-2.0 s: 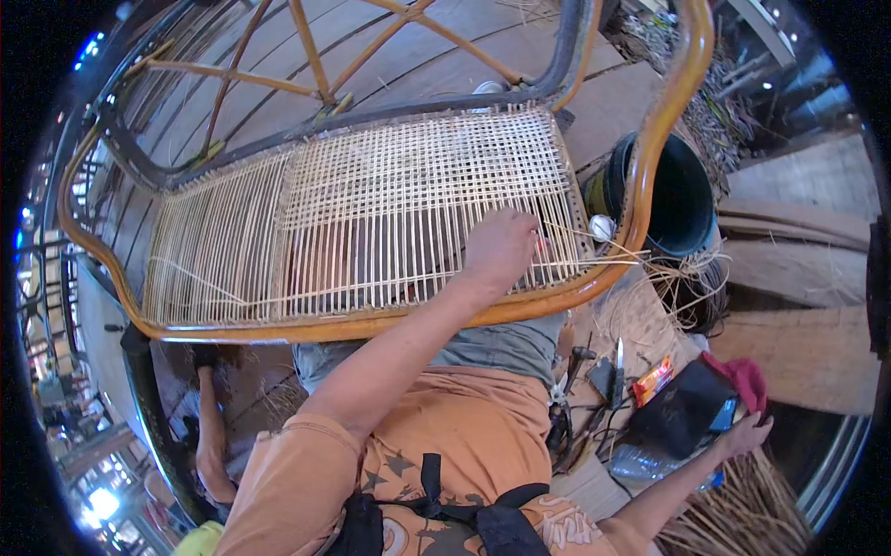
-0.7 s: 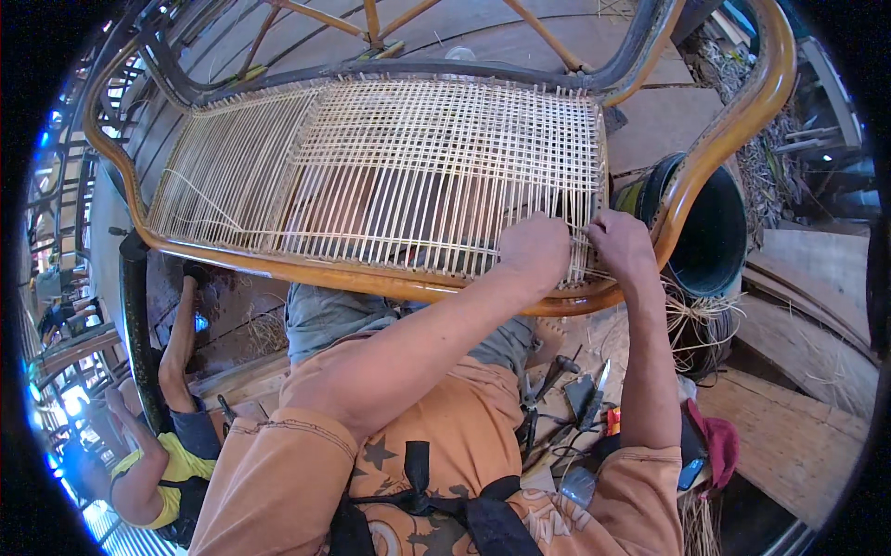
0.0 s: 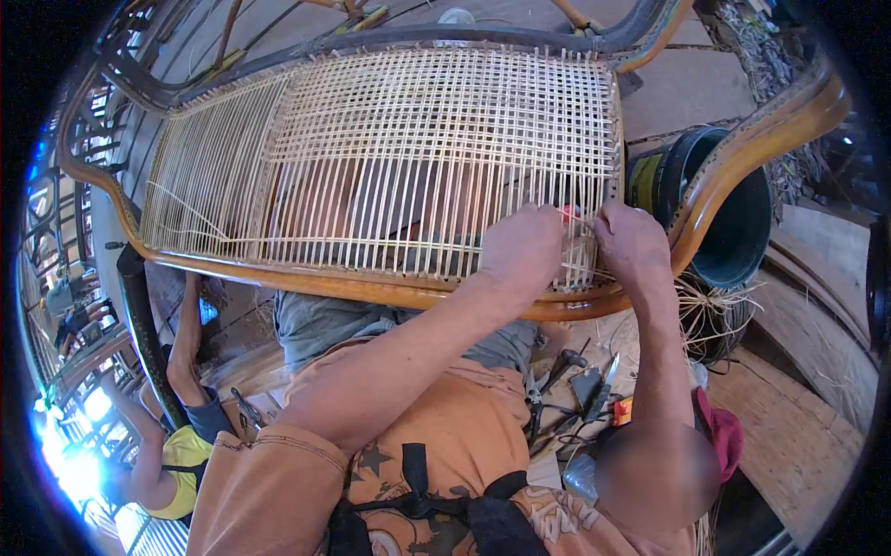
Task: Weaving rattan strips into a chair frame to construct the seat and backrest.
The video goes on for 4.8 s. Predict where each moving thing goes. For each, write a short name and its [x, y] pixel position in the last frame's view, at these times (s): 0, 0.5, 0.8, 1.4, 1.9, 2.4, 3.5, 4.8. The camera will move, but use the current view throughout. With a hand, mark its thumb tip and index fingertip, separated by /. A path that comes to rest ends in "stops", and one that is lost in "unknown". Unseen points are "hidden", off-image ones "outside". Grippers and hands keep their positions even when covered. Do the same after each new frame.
long thin rattan strip: [582, 221] [583, 225] [572, 222] [565, 219] [574, 220] [567, 220] [562, 215] [551, 206]
left hand: [559, 230]/[547, 231] [553, 225]/[546, 235] [548, 227]/[536, 230] [539, 231]/[526, 229] [537, 223]/[529, 233] [531, 227]/[518, 232] [528, 221]/[520, 220] [511, 214]/[505, 213]
right hand: [594, 221]/[605, 224] [597, 223]/[608, 227] [588, 220]/[601, 225] [579, 217]/[594, 224] [592, 223]/[599, 229] [585, 221]/[595, 227] [574, 212]/[588, 213] [569, 207]/[576, 208]

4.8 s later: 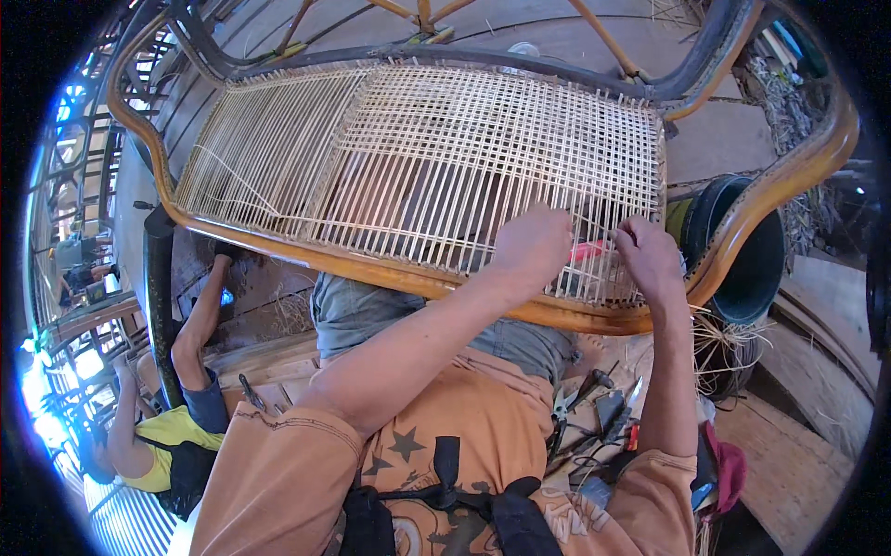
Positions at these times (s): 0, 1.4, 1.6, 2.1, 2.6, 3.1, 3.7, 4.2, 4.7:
long thin rattan strip: [601, 229] [595, 236] [597, 237] [594, 237] [590, 238] [592, 245] [582, 235] stops
left hand: [566, 232]/[559, 232] [565, 232]/[558, 231] [576, 229]/[572, 222] [570, 244]/[562, 242] [567, 239]/[557, 245] [559, 237]/[549, 245] [554, 240]/[543, 240] [548, 235]/[538, 238] [539, 232]/[531, 235]
right hand: [617, 231]/[621, 234] [604, 236]/[611, 241] [605, 237]/[612, 241] [603, 237]/[610, 242] [598, 238]/[606, 242] [606, 238]/[614, 246] [596, 235]/[603, 245] stops

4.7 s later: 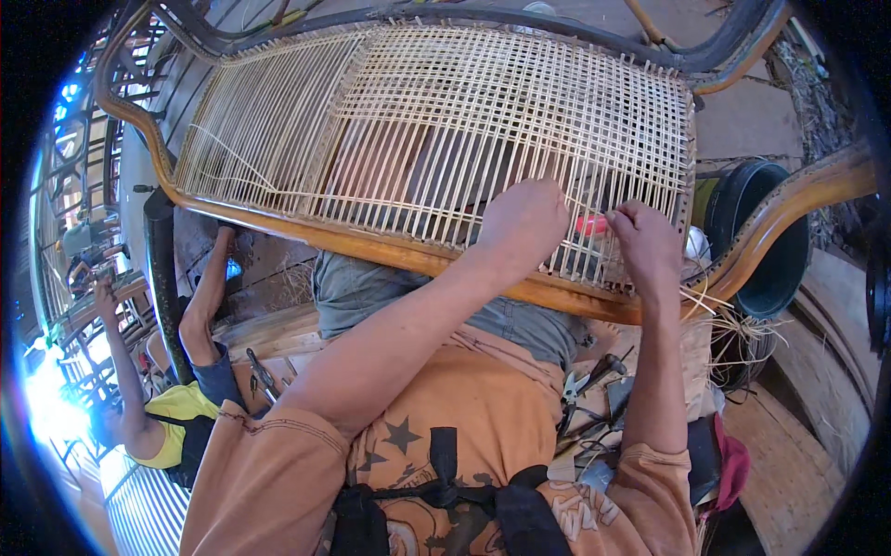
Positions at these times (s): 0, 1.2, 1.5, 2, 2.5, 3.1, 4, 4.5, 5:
long thin rattan strip: [596, 211] [591, 209] [588, 205] [572, 199] [601, 218] [557, 169] [661, 214] [662, 200] [668, 204]
left hand: [557, 206]/[548, 209] [539, 201]/[534, 206] [545, 192]/[544, 187] [452, 152]/[456, 151] [469, 140]/[473, 140] [296, 103]/[301, 104] [598, 214]/[582, 157] [534, 206]/[538, 198] [555, 200]/[547, 199]
right hand: [612, 213]/[622, 222] [609, 211]/[617, 218] [605, 212]/[615, 214] [702, 257]/[704, 251] [725, 242]/[727, 246] [822, 259]/[818, 268] [801, 226]/[783, 193] [572, 175]/[581, 182] [585, 196]/[597, 211]

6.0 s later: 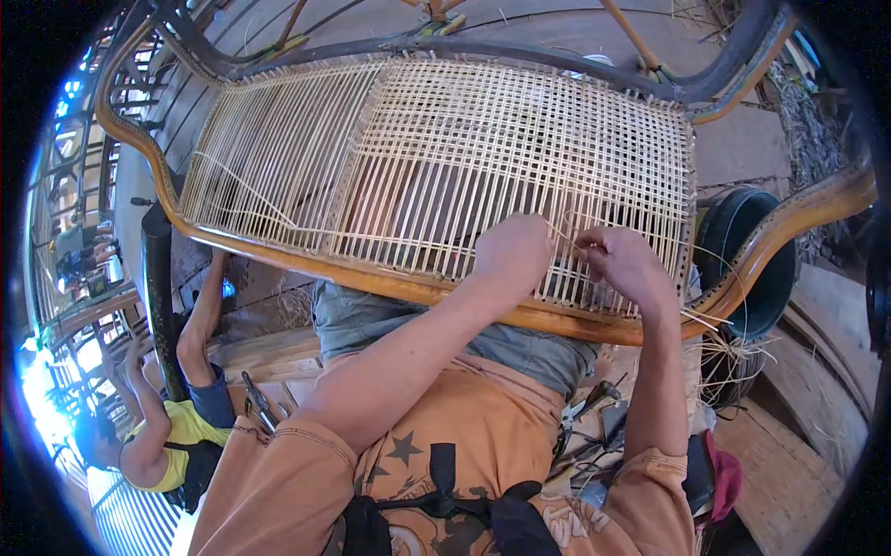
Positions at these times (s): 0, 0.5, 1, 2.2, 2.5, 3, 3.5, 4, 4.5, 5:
long thin rattan strip: [643, 239] [643, 235] [643, 236] [641, 234] [645, 235] [645, 236] [641, 232] [637, 234] [641, 237] [590, 219]
left hand: [543, 237]/[535, 238] [540, 231]/[534, 238] [530, 233]/[523, 237] [531, 234]/[518, 235] [530, 234]/[519, 242] [521, 231]/[518, 236] [516, 235]/[510, 237] [510, 229]/[505, 233] [518, 226]/[516, 217] [524, 217]/[522, 205]
right hand: [584, 252]/[585, 253] [581, 243]/[589, 247] [583, 242]/[590, 246] [589, 248]/[590, 250] [592, 245]/[590, 247] [593, 245]/[591, 248] [582, 235]/[587, 245] [575, 235]/[583, 243] [580, 237]/[588, 251] [591, 230]/[601, 222]

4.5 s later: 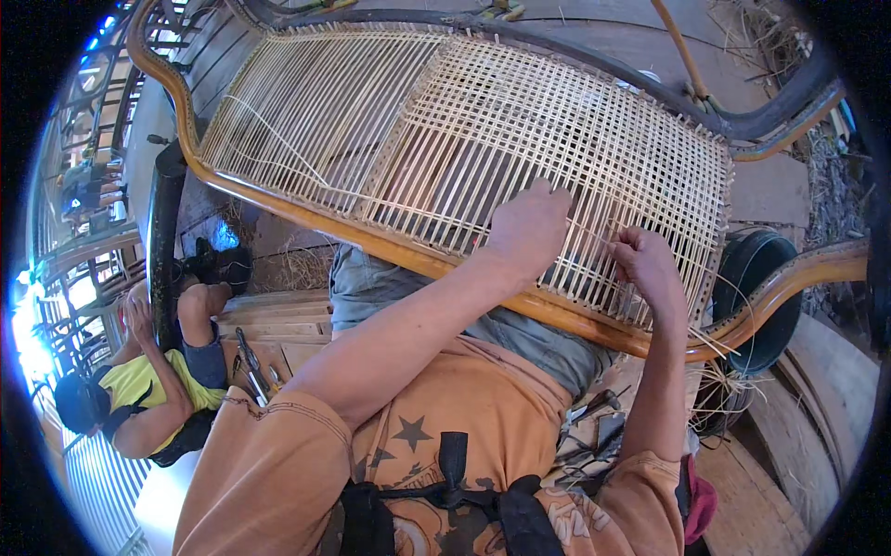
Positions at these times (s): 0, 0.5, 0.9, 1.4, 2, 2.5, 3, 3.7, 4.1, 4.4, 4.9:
long thin rattan strip: [672, 254] [625, 227] [570, 186] [463, 140] [429, 144] [426, 146] [413, 145] [563, 168] [566, 167] [564, 165] [545, 148]
left hand: [558, 220]/[556, 211] [561, 213]/[560, 201] [469, 148]/[471, 144] [417, 143]/[416, 139] [400, 166]/[401, 164] [405, 159]/[399, 165] [397, 158]/[386, 159] [529, 182]/[526, 172] [540, 180]/[522, 175] [522, 176]/[518, 172] [448, 139]/[448, 117]
right hand: [614, 243]/[617, 257] [624, 238]/[633, 232] [629, 206]/[627, 189] [640, 205]/[640, 196] [638, 211]/[641, 199] [644, 208]/[648, 201] [638, 211]/[646, 196] [618, 218]/[630, 203] [624, 218]/[627, 209] [607, 212]/[609, 200] [602, 172]/[605, 182]

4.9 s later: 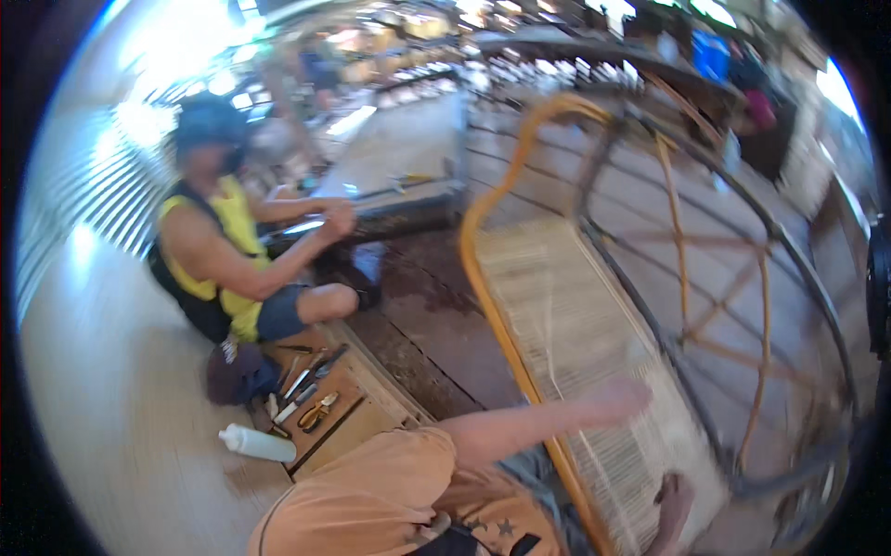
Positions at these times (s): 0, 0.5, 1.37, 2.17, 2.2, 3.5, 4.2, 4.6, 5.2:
long thin rattan strip: [660, 448] [674, 534] [661, 528] [660, 523] stops
left hand: [638, 416]/[643, 405] [634, 523]/[643, 499] [613, 483]/[606, 483] [614, 479]/[607, 477] [615, 477]/[608, 476] [611, 470]/[605, 468] stops
right hand: [668, 474]/[663, 479] [669, 493]/[666, 491] [635, 506]/[629, 517] [632, 504]/[627, 513] [631, 505]/[627, 513] [628, 499]/[627, 504] [628, 491]/[626, 500] [630, 499]/[625, 506] [629, 501]/[625, 503]

